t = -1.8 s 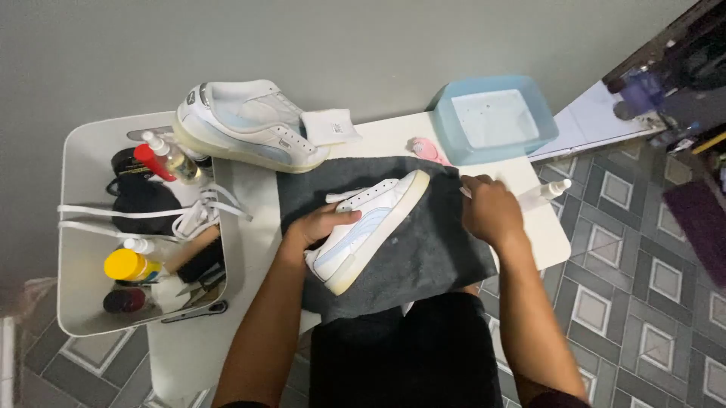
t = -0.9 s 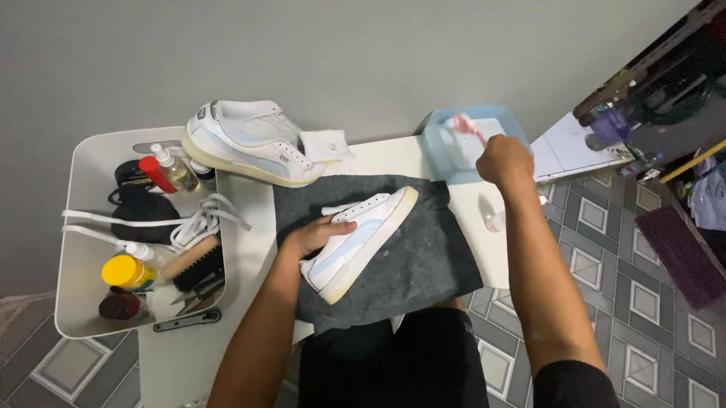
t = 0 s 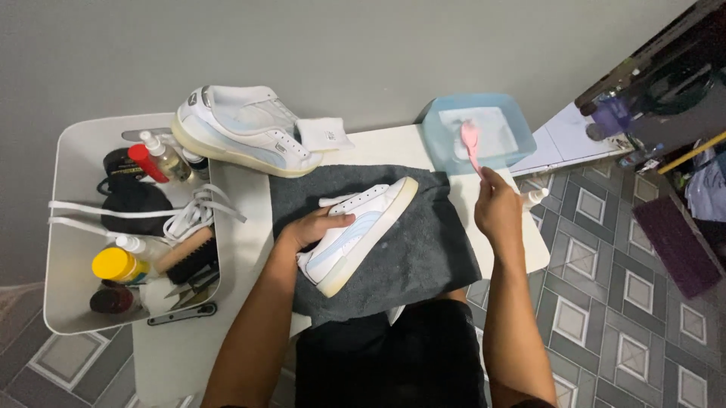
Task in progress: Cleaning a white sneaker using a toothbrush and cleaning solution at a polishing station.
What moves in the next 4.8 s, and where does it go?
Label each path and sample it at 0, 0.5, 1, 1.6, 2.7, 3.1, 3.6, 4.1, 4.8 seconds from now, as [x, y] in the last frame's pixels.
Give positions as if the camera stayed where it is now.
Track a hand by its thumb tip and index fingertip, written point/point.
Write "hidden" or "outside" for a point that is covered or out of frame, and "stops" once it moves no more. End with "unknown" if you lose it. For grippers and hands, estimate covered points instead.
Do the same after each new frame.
pink long-handled brush: [481, 172] [480, 176] [469, 168] [441, 202] [440, 239] [421, 256] [445, 227] [439, 240] [442, 232]
left hand: [355, 221]/[366, 220] [359, 221]/[367, 223] [357, 219]/[365, 223] [354, 218]/[364, 221] [360, 208]/[367, 219] stops
right hand: [486, 179]/[482, 169] [487, 185]/[483, 175] [473, 170]/[467, 163] [442, 202]/[431, 187] [424, 247]/[412, 232] [403, 266]/[385, 251] [442, 230]/[443, 233] [420, 248]/[403, 209] [417, 231]/[418, 230]

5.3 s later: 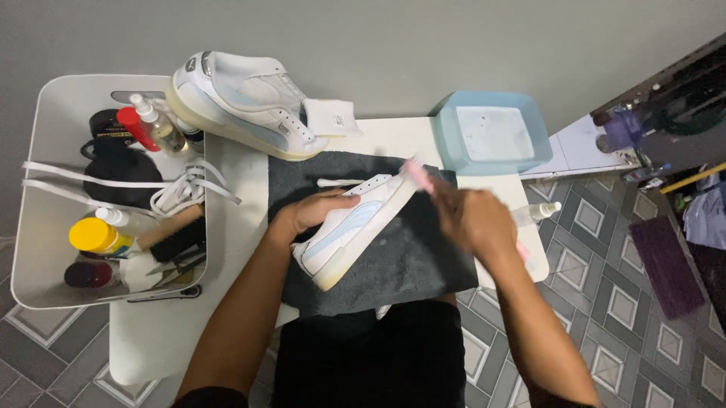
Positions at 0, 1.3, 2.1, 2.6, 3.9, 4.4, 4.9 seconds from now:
pink long-handled brush: [459, 211] [404, 273] [433, 256] [429, 259] [453, 229] [405, 276] [457, 224]
right hand: [435, 205]/[435, 200] [384, 276]/[369, 261] [419, 247]/[408, 229] [406, 252]/[398, 239] [435, 219]/[432, 199] [381, 281]/[370, 269] [441, 212]/[436, 191]

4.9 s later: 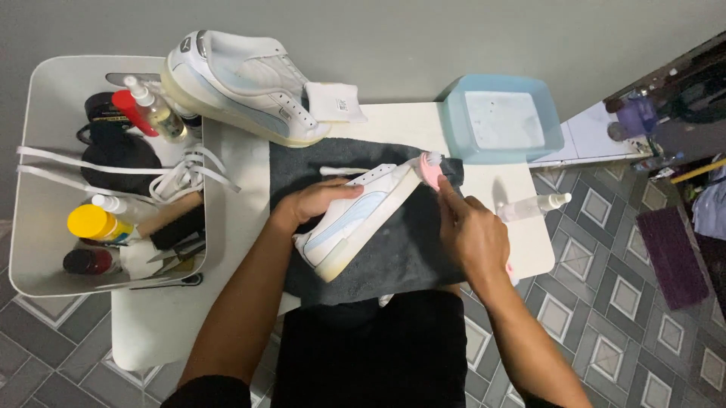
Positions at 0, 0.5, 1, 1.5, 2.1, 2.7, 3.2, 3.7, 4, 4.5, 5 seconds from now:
pink long-handled brush: [461, 214] [427, 255] [474, 200] [469, 200] [466, 233] [377, 293] [405, 269] [376, 295] [369, 299] [416, 258] [409, 272]
right hand: [444, 202]/[439, 181] [393, 255]/[388, 244] [450, 187]/[445, 183] [440, 186]/[438, 180] [447, 222]/[439, 201] [357, 298]/[340, 282] [389, 265]/[375, 241] [355, 303]/[337, 286] [354, 302]/[332, 274] [391, 249]/[395, 253] [382, 263]/[380, 271]

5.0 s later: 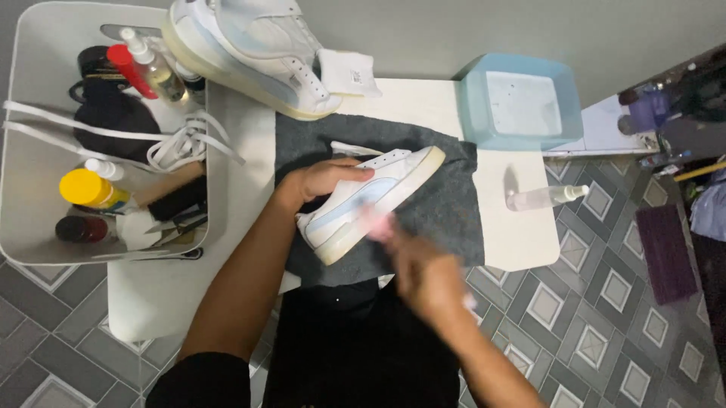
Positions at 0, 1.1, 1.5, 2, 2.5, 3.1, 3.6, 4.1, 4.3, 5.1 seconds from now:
pink long-handled brush: [417, 258] [415, 258] [441, 244] [466, 220] [429, 252] [425, 256] [447, 241] [409, 259] [451, 229] [518, 162]
left hand: [381, 177]/[378, 181] [366, 175]/[362, 176] [384, 182]/[379, 184] [383, 181]/[378, 189] [376, 178]/[373, 186] [362, 171]/[357, 179] [381, 181]/[375, 189] [381, 180]/[377, 184] [382, 181]/[377, 186] [377, 180]/[374, 190]
right hand: [389, 248]/[387, 256] [394, 256]/[381, 233] [406, 227]/[406, 225] [442, 208]/[437, 187] [394, 250]/[404, 250] [393, 250]/[390, 239] [422, 226]/[418, 207] [387, 255]/[375, 234] [436, 222]/[429, 197] [512, 166]/[525, 146]

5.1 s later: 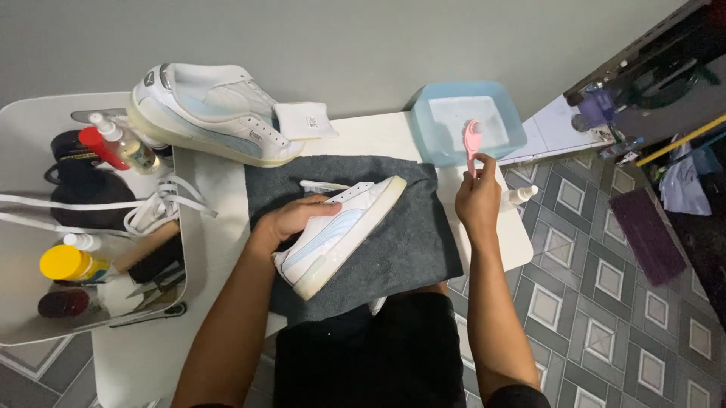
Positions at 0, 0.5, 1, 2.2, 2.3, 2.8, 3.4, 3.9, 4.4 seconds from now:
white sneaker with light blue stripe: [338, 235] [339, 233] [337, 226] [331, 228] [331, 228] [337, 220] [338, 218] [343, 212] [344, 220]
dark gray towel: [363, 243] [363, 243] [368, 238] [358, 244] [360, 243] [344, 231] [351, 235] [341, 234] [366, 240]
left hand: [346, 210]/[346, 220] [347, 211]/[344, 220] [344, 202]/[341, 212] [346, 199]/[337, 215] stops
right hand: [469, 177]/[476, 158] [439, 240]/[455, 209] [450, 217]/[442, 222] [407, 271]/[403, 278] [449, 248]/[440, 254] [338, 267]/[317, 263] [373, 286]/[395, 277] [329, 255]/[332, 255] [427, 169]/[426, 173]

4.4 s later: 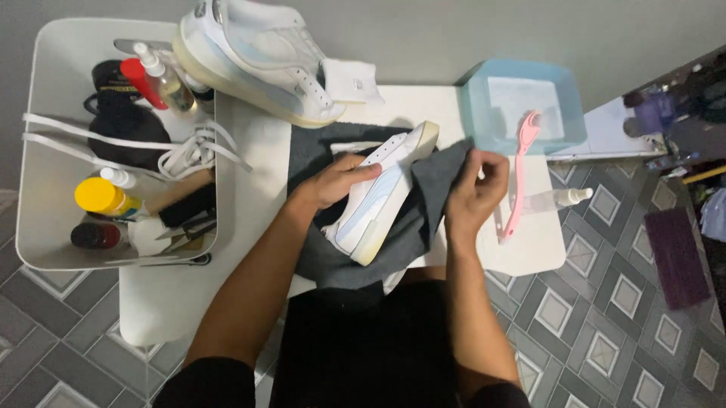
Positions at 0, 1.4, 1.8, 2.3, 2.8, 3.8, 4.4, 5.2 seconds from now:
white sneaker with light blue stripe: [381, 193] [371, 205] [372, 202] [375, 204] [376, 202] [422, 182] [413, 185] [412, 180]
left hand: [387, 166]/[378, 188] [371, 180]/[359, 193] [376, 179]/[363, 194] [385, 180]/[369, 196] [383, 180]/[389, 172] [360, 153]/[396, 138] [374, 201]/[395, 145] [375, 199]/[385, 146]
right hand: [480, 152]/[478, 156] [442, 193]/[455, 178] [533, 261]/[542, 254] [426, 184]/[426, 176] [439, 177]/[455, 159] [465, 179]/[507, 157] [421, 186]/[498, 168] [366, 228]/[462, 186]

